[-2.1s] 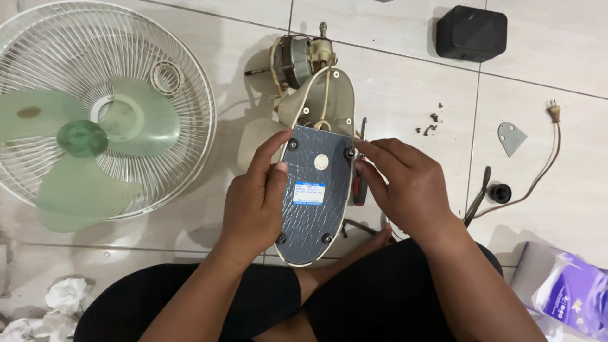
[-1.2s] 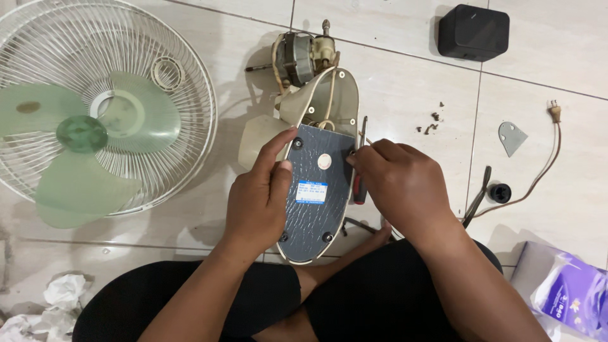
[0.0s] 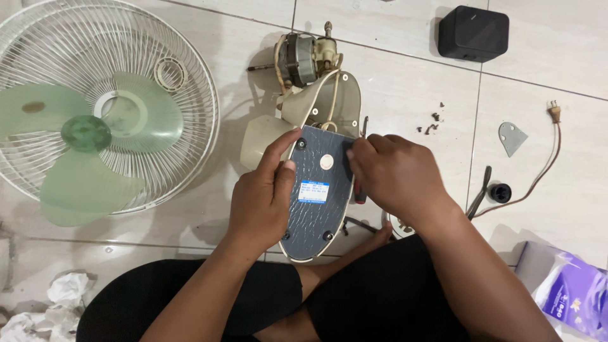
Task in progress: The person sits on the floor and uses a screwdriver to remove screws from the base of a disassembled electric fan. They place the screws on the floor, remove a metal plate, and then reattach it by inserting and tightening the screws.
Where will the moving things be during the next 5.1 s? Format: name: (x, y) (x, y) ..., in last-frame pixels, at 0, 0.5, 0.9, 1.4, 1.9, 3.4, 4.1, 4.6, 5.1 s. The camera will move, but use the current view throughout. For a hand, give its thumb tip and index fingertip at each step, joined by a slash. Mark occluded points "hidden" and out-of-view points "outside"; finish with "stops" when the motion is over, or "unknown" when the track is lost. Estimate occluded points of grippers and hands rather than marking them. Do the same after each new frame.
black and red screwdriver: (361, 192) (361, 158) (469, 142) (465, 227) (450, 218) (448, 281) (467, 216) (485, 225) (505, 242)
small screw: (354, 153) (355, 154) (355, 154) (355, 154) (357, 154) (356, 165) (357, 154) stops
left hand: (291, 166)/(298, 130) (288, 166)/(292, 130) (290, 163)/(296, 129) (296, 161)/(308, 128) (296, 162)/(310, 130) (297, 163)/(310, 129) (294, 161)/(306, 128) stops
right hand: (352, 154)/(364, 158) (350, 172)/(364, 156) (477, 162)/(491, 135) (478, 211)/(482, 191) (469, 206)/(472, 185) (482, 236)/(485, 172) (480, 196)/(486, 132) (478, 194)/(476, 142) (483, 203)/(460, 161)

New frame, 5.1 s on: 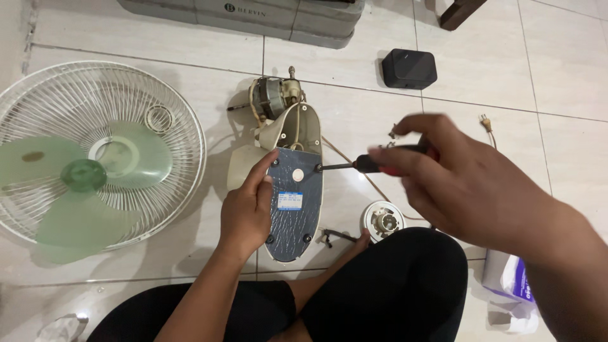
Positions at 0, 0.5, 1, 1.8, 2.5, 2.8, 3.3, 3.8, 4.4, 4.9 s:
black and red screwdriver: (372, 162) (373, 160) (369, 164) (370, 168) (371, 167) (372, 172) (368, 167) (366, 169) (423, 130) (340, 164)
right hand: (402, 180)/(378, 151) (397, 168)/(385, 127) (395, 185)/(375, 164) (388, 191)/(392, 163) (383, 169)/(400, 157) (396, 196)/(390, 169) (387, 183)/(400, 156) (380, 188)/(385, 159) (451, 133)/(479, 109) (341, 170)/(349, 160)

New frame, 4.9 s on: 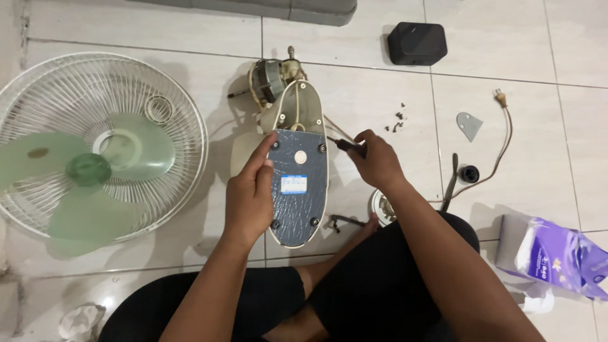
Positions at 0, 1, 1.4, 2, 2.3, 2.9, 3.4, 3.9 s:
cream fan body with dark base plate: (297, 163) (295, 166) (295, 172) (289, 175) (285, 177) (300, 166) (296, 164) (292, 166)
black and red screwdriver: (350, 147) (354, 171) stops
small screw: hidden (400, 129) (400, 129) (408, 126) (414, 124) (368, 160) (279, 228) (271, 227)
left hand: (269, 165)/(273, 135) (263, 170)/(266, 143) (263, 177)/(264, 153) (259, 182)/(258, 158) (255, 185)/(254, 161) (269, 168)/(273, 142) (275, 164)/(278, 135) (274, 167)/(278, 136)
right hand: (351, 153)/(359, 143) (413, 136)/(415, 134) (398, 139)/(400, 138) (405, 135)/(406, 129) (412, 128)/(413, 127) (437, 138)/(440, 130) (303, 237)/(299, 230) (294, 234)/(294, 220)

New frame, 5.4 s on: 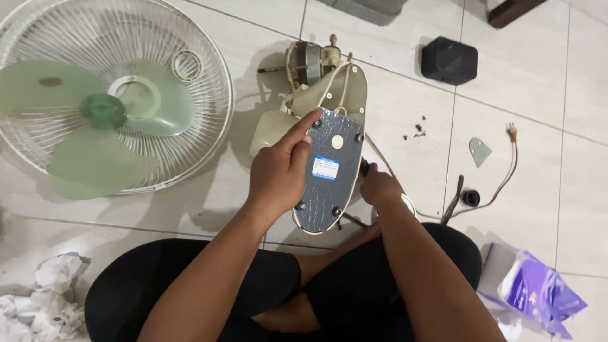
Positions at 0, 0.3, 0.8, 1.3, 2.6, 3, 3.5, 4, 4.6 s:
black and red screwdriver: (366, 168) (414, 134) (414, 259) (396, 247) (376, 241) (374, 247) (368, 236) stops
right hand: (368, 181)/(377, 170) (421, 144)/(432, 138) (457, 293)/(460, 259) (435, 286)/(437, 253) (409, 298)/(372, 259) (416, 305)/(373, 274) (391, 302)/(360, 249) (407, 292)/(371, 249) (402, 296)/(375, 255)

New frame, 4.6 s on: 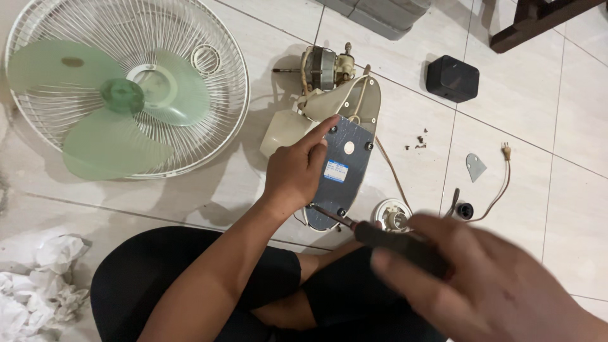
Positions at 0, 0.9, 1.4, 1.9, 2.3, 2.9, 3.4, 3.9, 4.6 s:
black and red screwdriver: (378, 237) (377, 237) (380, 236) (381, 232) (374, 247) (372, 242) (371, 240) (374, 233) (370, 248)
right hand: (404, 295)/(383, 253) (414, 291)/(386, 258) (418, 290)/(393, 261) (407, 290)/(395, 253) (413, 311)/(382, 276) (407, 292)/(390, 259) (396, 295)/(384, 250) (405, 290)/(374, 245) (401, 293)/(388, 271)

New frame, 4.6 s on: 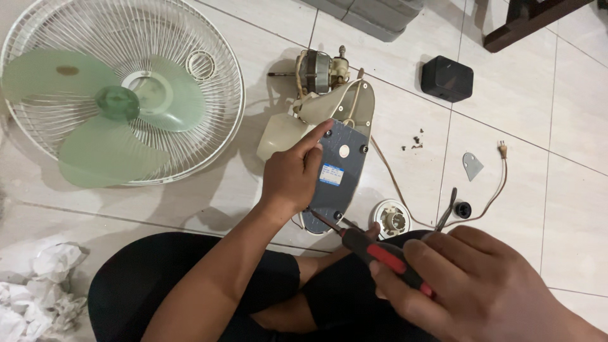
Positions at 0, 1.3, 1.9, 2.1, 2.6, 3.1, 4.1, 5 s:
cream fan body with dark base plate: (337, 155) (336, 154) (338, 160) (335, 171) (313, 187) (305, 194) (288, 200) (329, 175)
black and red screwdriver: (366, 246) (358, 248) (518, 225) (524, 200) (420, 199) (433, 195) (428, 197) (428, 197)
small gray metal plate: (472, 165) (472, 165) (472, 165) (472, 165) (472, 165) (472, 165) (444, 162) (505, 165)
left hand: (318, 149)/(329, 122) (316, 149)/(328, 120) (317, 157)/(328, 130) (314, 172)/(327, 147) (285, 190)/(291, 170) (283, 199)/(277, 183) (268, 219)/(261, 198) (311, 195)/(304, 166)
right hand: (397, 290)/(383, 268) (362, 301)/(374, 269) (543, 255)/(551, 246) (514, 229)/(521, 204) (418, 210)/(426, 201) (400, 196)/(406, 183) (428, 169)/(442, 160) (451, 167)/(445, 157)

